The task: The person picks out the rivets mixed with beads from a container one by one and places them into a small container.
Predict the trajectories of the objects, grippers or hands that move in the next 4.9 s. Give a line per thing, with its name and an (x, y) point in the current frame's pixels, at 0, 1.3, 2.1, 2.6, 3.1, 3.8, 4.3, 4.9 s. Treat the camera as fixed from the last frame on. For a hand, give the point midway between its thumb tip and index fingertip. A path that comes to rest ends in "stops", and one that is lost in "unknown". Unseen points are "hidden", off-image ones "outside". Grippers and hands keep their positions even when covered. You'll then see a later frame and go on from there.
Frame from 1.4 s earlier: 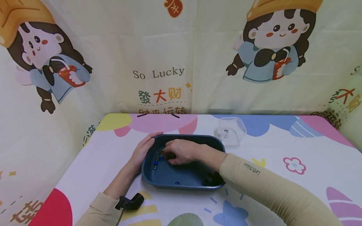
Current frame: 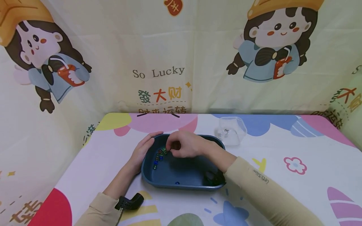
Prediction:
small metal rivet: (168, 151) (182, 132) (204, 116) (214, 115) (220, 118) (226, 122) (226, 122) hidden
right hand: (169, 152) (181, 133) (205, 118) (214, 115) (221, 118) (228, 123) (228, 123) (228, 119)

